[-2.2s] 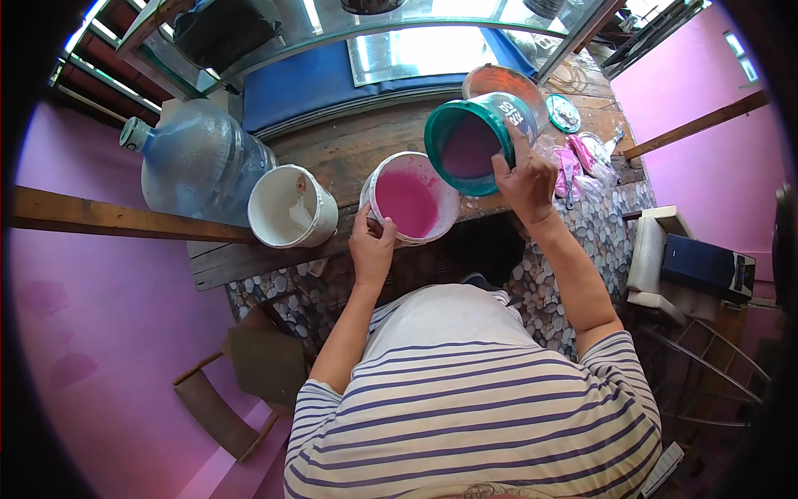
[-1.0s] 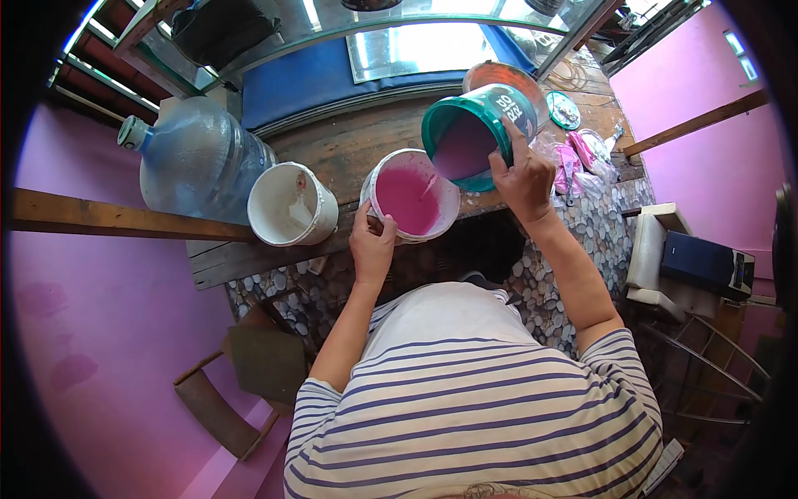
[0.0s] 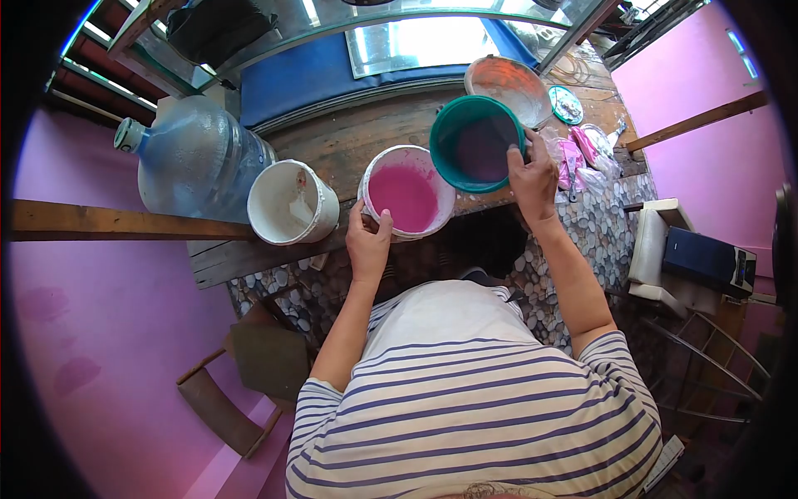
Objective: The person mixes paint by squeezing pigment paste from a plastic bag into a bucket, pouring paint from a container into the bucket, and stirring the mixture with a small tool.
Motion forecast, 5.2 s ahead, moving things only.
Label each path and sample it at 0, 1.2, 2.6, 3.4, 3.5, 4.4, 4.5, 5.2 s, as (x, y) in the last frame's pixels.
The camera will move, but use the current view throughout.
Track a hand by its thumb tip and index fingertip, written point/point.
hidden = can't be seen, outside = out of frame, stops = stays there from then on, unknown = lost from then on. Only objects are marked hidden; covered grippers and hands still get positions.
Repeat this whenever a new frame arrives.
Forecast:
teal plastic paint tub: (478, 143) (481, 144) (480, 138) (486, 156) (484, 165) (466, 168) stops
white bucket of pink paint: (408, 192) (409, 191) (411, 189) (402, 192) (396, 195) (391, 200) stops
left hand: (386, 213)/(369, 199) (393, 214)/(373, 199) (395, 212)/(375, 196) (377, 217)/(361, 204) (371, 222)/(357, 209) (363, 223)/(351, 213) (358, 224)/(345, 214) (356, 215)/(351, 215)
right hand: (514, 148)/(522, 129) (513, 156)/(524, 130) (496, 156)/(508, 125) (521, 163)/(531, 149) (517, 172)/(524, 161) (560, 173)/(557, 175) (572, 176)/(583, 180) (571, 185)/(581, 189)

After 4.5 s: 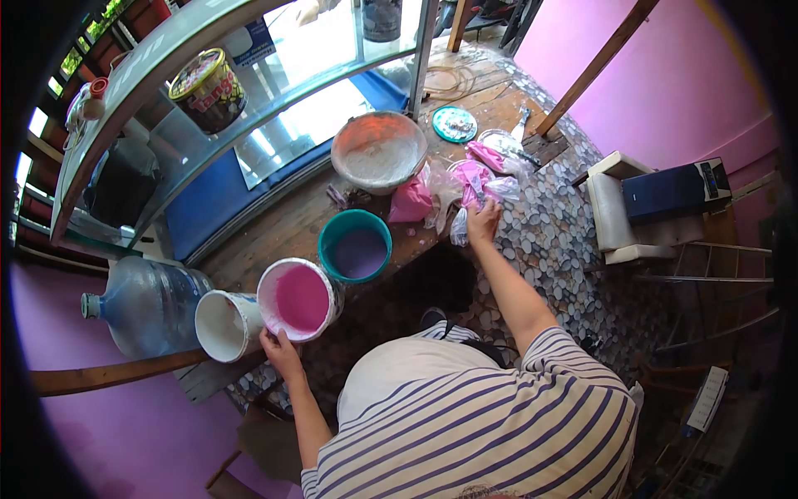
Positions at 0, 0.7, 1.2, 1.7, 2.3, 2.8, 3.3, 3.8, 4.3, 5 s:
white bucket of pink paint: (299, 299) (296, 297) (287, 303) (283, 305) (283, 304) (283, 305) (285, 302) (282, 313) (284, 311) (291, 312)
small paint-covered stirring tool: (476, 191) (481, 192) (326, 242) (303, 292) (300, 310) (296, 312) (295, 313) (305, 304) (297, 314) (308, 294)
left hand: (279, 330)/(268, 324) (273, 324)/(272, 323) (269, 326)/(265, 318) (272, 327)/(271, 320) (270, 328)/(271, 319) (270, 329)/(270, 320) (272, 325)/(265, 312) (269, 326)/(255, 309) stops
right hand: (472, 200)/(487, 197) (484, 204)/(497, 202) (346, 258)/(342, 245) (306, 295)/(308, 292) (298, 314)/(304, 308) (293, 315)/(300, 308) (291, 316)/(298, 308) (303, 311)/(309, 306) (298, 324)/(302, 316) (308, 303)/(310, 296)

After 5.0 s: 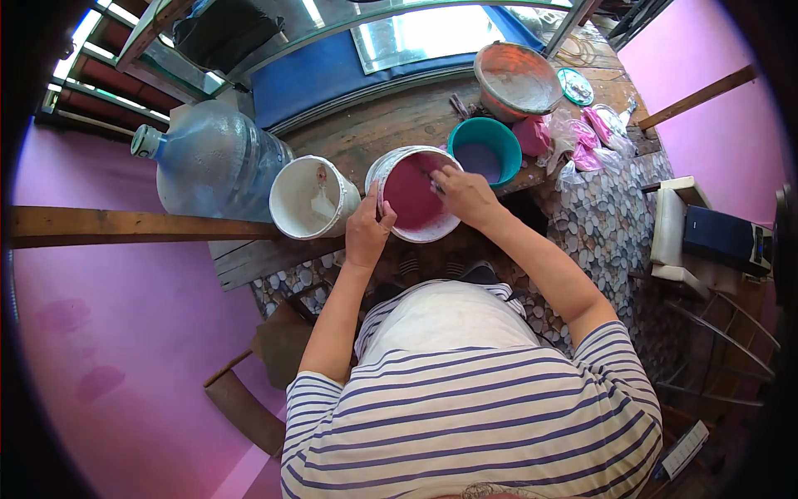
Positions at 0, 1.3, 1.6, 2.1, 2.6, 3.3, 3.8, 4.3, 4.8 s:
small paint-covered stirring tool: (433, 182) (422, 213) (426, 187) (426, 187) (431, 189) (423, 190) (424, 207) (431, 210) (438, 199)
right hand: (436, 189)/(438, 183) (420, 219)/(428, 216) (426, 190)/(434, 187) (427, 192)/(430, 189) (436, 191)/(436, 187) (420, 192)/(426, 186) (420, 212)/(429, 212) (433, 216)/(441, 213) (439, 201)/(444, 201)

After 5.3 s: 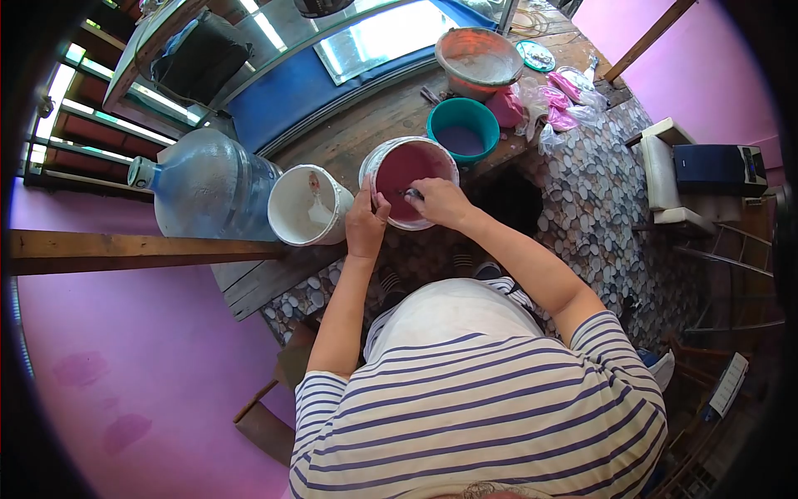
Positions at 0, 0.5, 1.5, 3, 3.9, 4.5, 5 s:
small paint-covered stirring tool: (409, 192) (407, 189) (426, 197) (423, 199) (416, 200) (424, 196) (430, 161)
right hand: (409, 196)/(416, 194) (410, 193)/(411, 189) (424, 198)/(436, 199) (423, 203)/(434, 204) (414, 203)/(425, 205) (433, 201)/(438, 199) (440, 171)/(440, 171)

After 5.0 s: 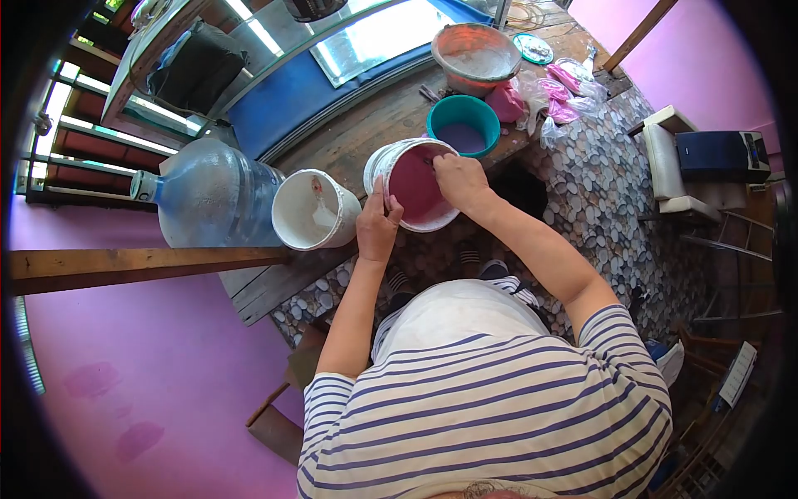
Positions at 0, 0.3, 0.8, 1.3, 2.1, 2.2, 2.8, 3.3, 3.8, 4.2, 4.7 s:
small paint-covered stirring tool: (431, 161) (431, 165) (422, 207) (436, 188) (420, 203) (425, 198) (426, 156) (431, 198) (423, 198) (413, 187) (412, 171)
right hand: (443, 170)/(443, 170) (441, 177)/(442, 176) (426, 216)/(435, 213) (437, 189)/(444, 190) (422, 209)/(431, 205) (430, 205)/(438, 203) (439, 168)/(439, 167) (440, 202)/(443, 202) (438, 203)/(431, 198) (429, 192)/(421, 187) (427, 182)/(422, 178)

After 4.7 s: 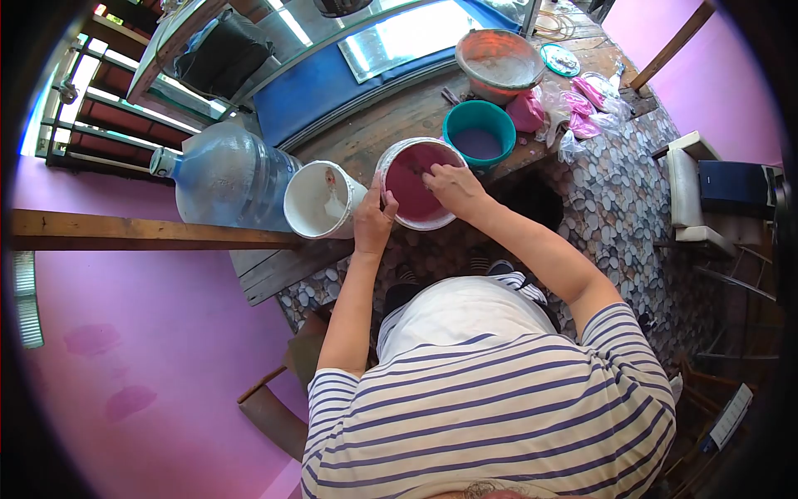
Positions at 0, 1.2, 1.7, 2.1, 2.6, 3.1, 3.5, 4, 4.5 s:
small paint-covered stirring tool: (421, 172) (428, 178) (432, 192) (424, 205) (431, 203) (430, 192) (426, 192) (438, 198) (422, 185)
right hand: (435, 184)/(431, 179) (436, 193)/(433, 186) (437, 202)/(431, 194) (432, 211)/(426, 201) (436, 207)/(435, 202) (433, 197)/(433, 192) (430, 197)/(431, 194) (438, 200)/(446, 202) (420, 185)/(426, 184)

